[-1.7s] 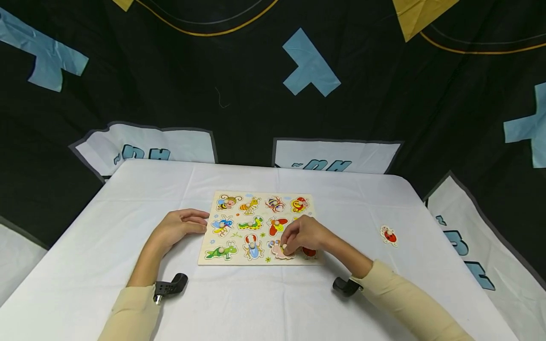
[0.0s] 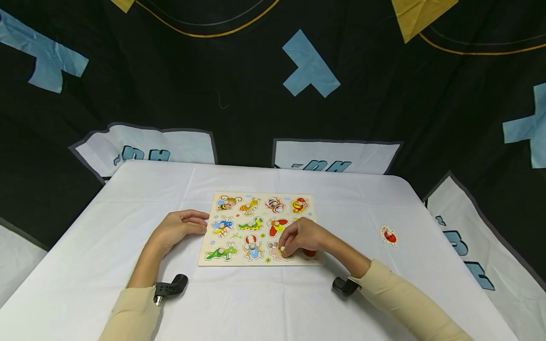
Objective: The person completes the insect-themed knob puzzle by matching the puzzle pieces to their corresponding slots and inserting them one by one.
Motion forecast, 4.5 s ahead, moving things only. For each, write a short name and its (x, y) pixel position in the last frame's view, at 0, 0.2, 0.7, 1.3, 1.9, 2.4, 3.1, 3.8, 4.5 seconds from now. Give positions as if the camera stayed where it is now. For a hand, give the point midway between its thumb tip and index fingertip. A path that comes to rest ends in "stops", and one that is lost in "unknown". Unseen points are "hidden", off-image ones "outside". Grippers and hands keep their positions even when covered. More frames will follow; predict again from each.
right hand: (275, 250) (275, 251) (279, 245) (301, 229) (326, 219) (347, 215) (371, 222) (377, 231) (377, 234)

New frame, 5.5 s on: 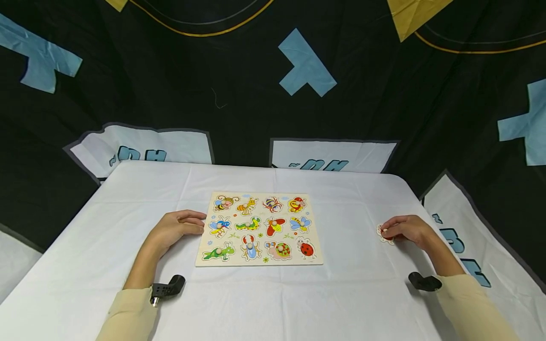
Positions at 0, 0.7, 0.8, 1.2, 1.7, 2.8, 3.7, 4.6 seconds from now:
red ladybug puzzle piece: (386, 234) (369, 229) (365, 228) (348, 229) (333, 234) (308, 246) stops
right hand: (373, 231) (357, 225) (354, 224) (337, 224) (322, 230) (299, 244) (297, 247) (295, 247)

